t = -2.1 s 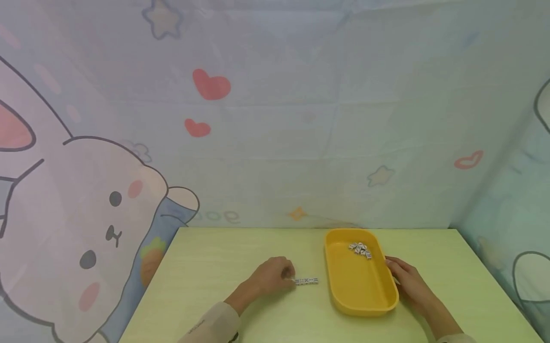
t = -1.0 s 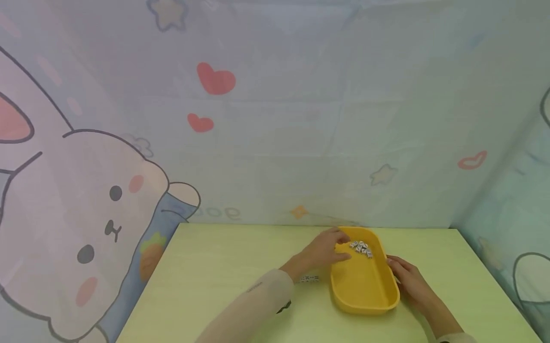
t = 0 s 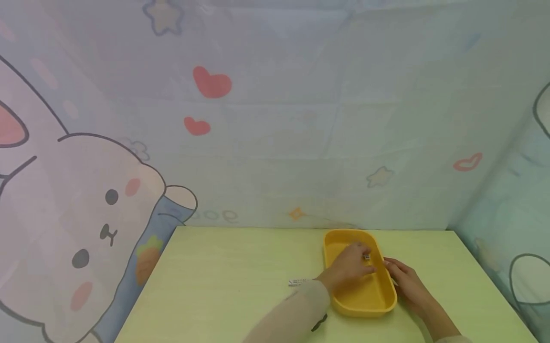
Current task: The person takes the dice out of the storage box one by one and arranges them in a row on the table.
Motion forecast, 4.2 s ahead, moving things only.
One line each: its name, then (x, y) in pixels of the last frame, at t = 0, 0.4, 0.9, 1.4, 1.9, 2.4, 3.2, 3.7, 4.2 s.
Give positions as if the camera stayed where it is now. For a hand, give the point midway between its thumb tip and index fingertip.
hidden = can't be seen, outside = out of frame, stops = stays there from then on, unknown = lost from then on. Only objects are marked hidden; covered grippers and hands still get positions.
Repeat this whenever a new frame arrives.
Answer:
small white die: hidden hidden (369, 267) (369, 272) (370, 272) (371, 275) (350, 268) (327, 263) (299, 269)
left hand: (365, 254) (364, 256) (363, 263) (362, 266) (362, 268) (363, 269) (344, 263) (324, 258) (296, 263)

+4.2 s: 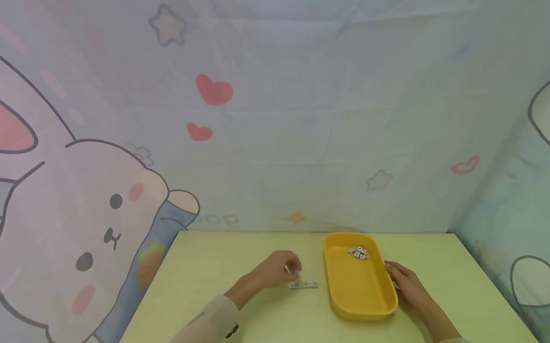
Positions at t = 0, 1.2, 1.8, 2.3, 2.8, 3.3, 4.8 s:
small white die: (299, 272) (287, 285) stops
left hand: (296, 267) (286, 280) (294, 274) (313, 255) (332, 241) (343, 242) (343, 250)

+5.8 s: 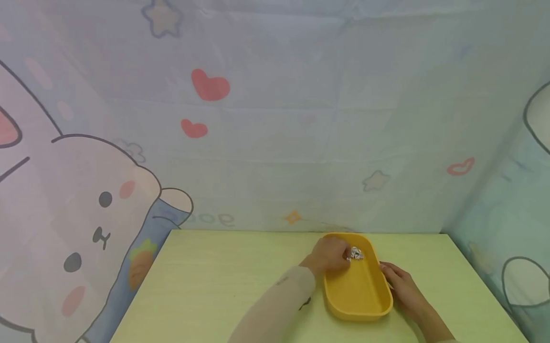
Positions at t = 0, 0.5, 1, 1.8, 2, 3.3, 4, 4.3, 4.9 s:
small white die: (349, 258) (345, 249) (321, 253) (284, 274) (279, 281) (279, 283) stops
left hand: (340, 254) (339, 246) (315, 249) (281, 271) (278, 276) (280, 279) (302, 260) (316, 250) (339, 243)

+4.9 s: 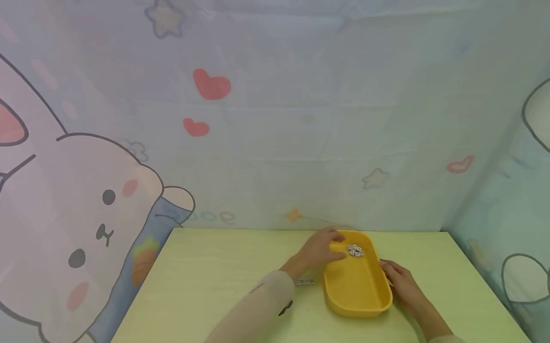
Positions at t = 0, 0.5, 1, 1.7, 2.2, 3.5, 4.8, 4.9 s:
small white die: hidden hidden hidden hidden hidden (350, 262) (307, 262) (297, 265)
left hand: (340, 243) (348, 243) (349, 249) (348, 252) (345, 254) (340, 256) (303, 259) (294, 262)

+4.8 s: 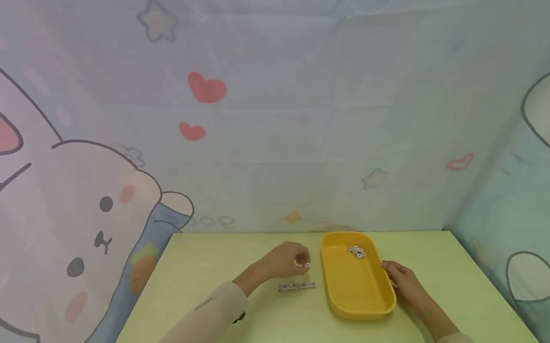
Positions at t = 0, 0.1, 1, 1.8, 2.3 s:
small white die: (308, 265) (297, 268) (275, 287) (275, 287) hidden
left hand: (304, 262) (295, 265) (272, 282) (290, 267) (326, 249)

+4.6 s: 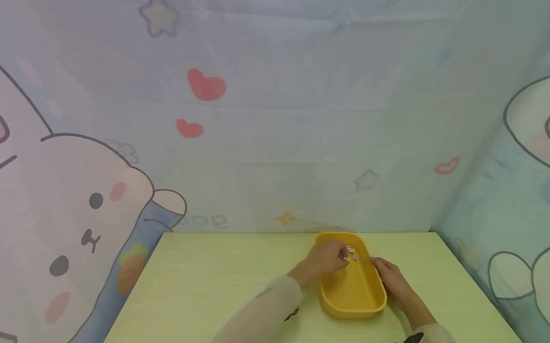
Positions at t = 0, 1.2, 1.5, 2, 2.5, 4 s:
small white die: (346, 258) (266, 281) (262, 285) (263, 288) (263, 287) hidden
left hand: (340, 255) (265, 276) (262, 281) (263, 283) (263, 283) (309, 260)

